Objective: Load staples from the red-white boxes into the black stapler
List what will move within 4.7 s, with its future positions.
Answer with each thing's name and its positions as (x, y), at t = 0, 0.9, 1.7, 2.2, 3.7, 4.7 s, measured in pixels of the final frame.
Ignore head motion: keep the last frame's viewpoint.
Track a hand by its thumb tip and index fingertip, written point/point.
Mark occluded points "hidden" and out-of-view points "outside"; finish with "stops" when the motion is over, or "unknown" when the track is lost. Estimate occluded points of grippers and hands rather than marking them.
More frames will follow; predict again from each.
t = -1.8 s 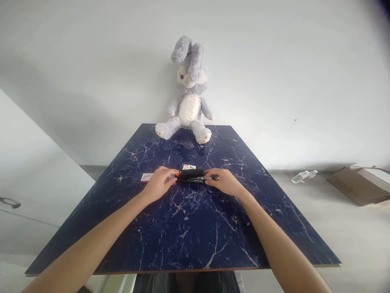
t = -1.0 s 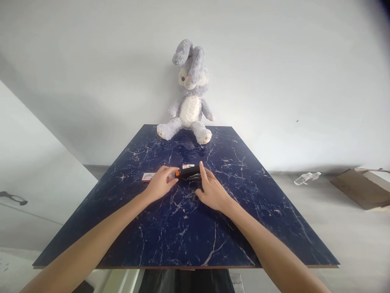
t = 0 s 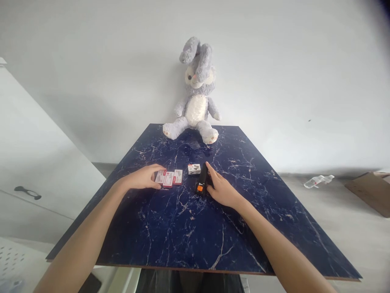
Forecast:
black stapler with orange tip: (202, 180) (202, 181) (200, 183) (200, 182) (201, 183) (261, 161)
red-white staple box: (168, 179) (186, 182) (191, 185) (191, 186) (191, 185) (255, 165)
small white box with black print: (194, 168) (194, 168) (189, 167) (190, 168) (192, 173) (251, 157)
left hand: (162, 185)/(167, 170) (190, 194)/(192, 168) (189, 199)/(190, 167) (192, 199)/(192, 170) (188, 201)/(189, 163) (254, 177)/(247, 151)
right hand: (210, 186)/(207, 162) (209, 188)/(206, 163) (209, 192)/(202, 165) (209, 191)/(202, 165) (208, 191)/(202, 165) (272, 157)/(268, 155)

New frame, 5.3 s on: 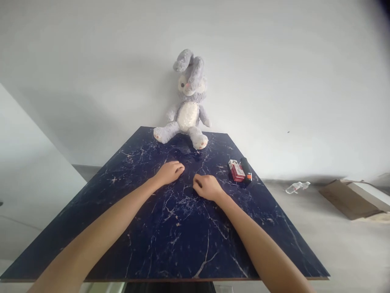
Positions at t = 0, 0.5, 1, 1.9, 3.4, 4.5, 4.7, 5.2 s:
black stapler with orange tip: (246, 170) (246, 170) (246, 170) (246, 170) hidden (140, 164) (143, 162) (146, 162)
red-white staple box: (238, 171) (238, 171) (238, 171) (238, 171) hidden (131, 162) (133, 161) (134, 162)
small white box with black print: (233, 164) (233, 164) (233, 164) (233, 164) (237, 165) (141, 155) stops
left hand: (183, 168)/(185, 171) (184, 170)/(186, 170) (184, 170)/(186, 169) (184, 169)/(185, 169) (182, 169)/(183, 173) (136, 168)/(136, 164) (138, 167)/(136, 163) (138, 168)/(138, 166)
right hand: (194, 182)/(194, 184) (195, 180)/(199, 186) (194, 181)/(199, 187) (195, 180)/(197, 186) (233, 160)/(232, 157) (150, 156)/(155, 161) (159, 154)/(156, 152) (164, 161)/(157, 155)

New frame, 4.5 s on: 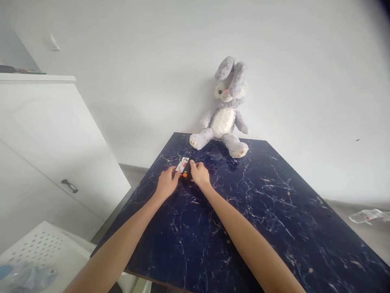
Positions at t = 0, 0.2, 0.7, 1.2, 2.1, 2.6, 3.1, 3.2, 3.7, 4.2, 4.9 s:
black stapler with orange tip: (188, 170) (189, 168) (191, 169) (192, 172) (197, 174) (197, 173) (197, 173) (197, 173) hidden hidden (195, 174)
red-white staple box: (180, 168) (181, 167) (182, 168) (176, 166) (172, 163) (178, 163) (181, 166) (182, 168) (186, 167) (182, 170) (173, 176)
left hand: (180, 172)/(179, 168) (182, 172)/(178, 167) (182, 173)/(179, 170) (177, 169)/(176, 166) (168, 166)/(168, 164) (173, 165)/(173, 160) (177, 166)/(176, 162) (180, 168)/(178, 162) (181, 171)/(181, 163) (178, 172)/(182, 160) (181, 178)/(179, 164)
right hand: (193, 162)/(195, 167) (199, 160)/(196, 158) (203, 167)/(196, 161) (201, 169)/(199, 168) (211, 172)/(205, 170) (219, 161)/(217, 160) (204, 152)/(203, 152) (197, 156)/(197, 156) (195, 160)/(193, 159) (187, 168)/(183, 166) (215, 170)/(213, 164)

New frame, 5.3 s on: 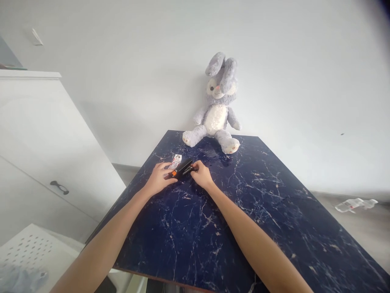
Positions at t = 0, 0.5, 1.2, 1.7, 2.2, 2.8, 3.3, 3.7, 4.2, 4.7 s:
black stapler with orange tip: (184, 169) (183, 169) (183, 170) (183, 170) (189, 175) (204, 187) (220, 194) (229, 188) stops
red-white staple box: hidden hidden (159, 174) (168, 185) (190, 215) stops
red-white staple box: hidden hidden (153, 159) hidden hidden hidden (188, 195) (188, 195) (209, 221) (210, 199)
red-white staple box: (174, 164) (174, 164) (160, 166) (172, 166) (181, 172) (195, 181) (209, 180) stops
small white box with black print: (177, 158) (177, 158) (177, 158) (177, 158) (188, 165) (199, 172) (193, 178) (196, 176) stops
left hand: (177, 180)/(177, 173) (168, 170)/(173, 168) (151, 161)/(149, 157) (171, 172)/(170, 167) (186, 166)/(190, 162) (192, 174)/(196, 172) (193, 183)/(192, 172) (194, 184)/(195, 168) (196, 213)/(204, 206) (201, 184)/(201, 187)
right hand: (194, 173)/(193, 169) (199, 170)/(196, 165) (196, 171)/(192, 169) (196, 170)/(193, 165) (193, 177)/(190, 163) (208, 193)/(209, 177) (223, 200)/(226, 195) (229, 194)/(237, 193) stops

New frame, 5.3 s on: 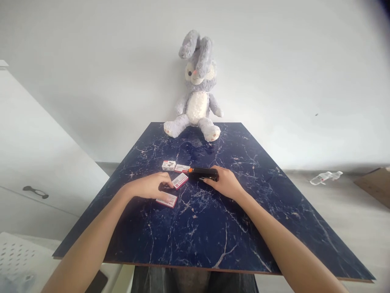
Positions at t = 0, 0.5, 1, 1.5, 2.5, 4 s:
red-white staple box: (166, 199) (184, 183) (191, 184) (184, 175) (185, 175) (200, 216)
left hand: (171, 198)/(174, 189) (182, 184)/(187, 187) (184, 184)/(189, 176) (177, 171)/(178, 170) (178, 170)/(178, 170) (188, 186)/(194, 184)
right hand: (206, 179)/(211, 177) (201, 192)/(198, 173) (196, 186)/(195, 178) (202, 179)/(200, 175) (201, 182)/(199, 183) (220, 161)/(219, 159)

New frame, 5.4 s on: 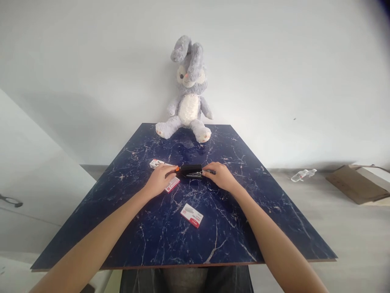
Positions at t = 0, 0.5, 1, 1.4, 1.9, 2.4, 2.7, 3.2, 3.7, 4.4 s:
red-white staple box: (191, 215) (191, 215) (191, 215) (191, 215) (182, 216) (178, 212) (177, 186) (176, 187) (166, 184) (185, 184)
red-white staple box: (171, 168) (171, 168) (171, 168) (171, 168) (171, 168) (171, 168) (171, 168) (166, 169) (174, 163) (185, 177)
left hand: (175, 174)/(179, 168) (175, 174)/(179, 168) (175, 174)/(178, 165) (186, 187)/(187, 174) (173, 197)/(181, 183) (173, 197)/(179, 171) (167, 197)/(175, 169) (172, 200)/(178, 175) (161, 196)/(170, 175) (183, 193)/(181, 163)
right hand: (205, 172)/(203, 171) (204, 174)/(202, 174) (205, 179)/(208, 161) (201, 176)/(206, 155) (184, 230)/(176, 206) (180, 225)/(179, 207) (175, 198)/(178, 184) (172, 170)/(169, 167) (174, 171)/(174, 162) (197, 171)/(198, 168)

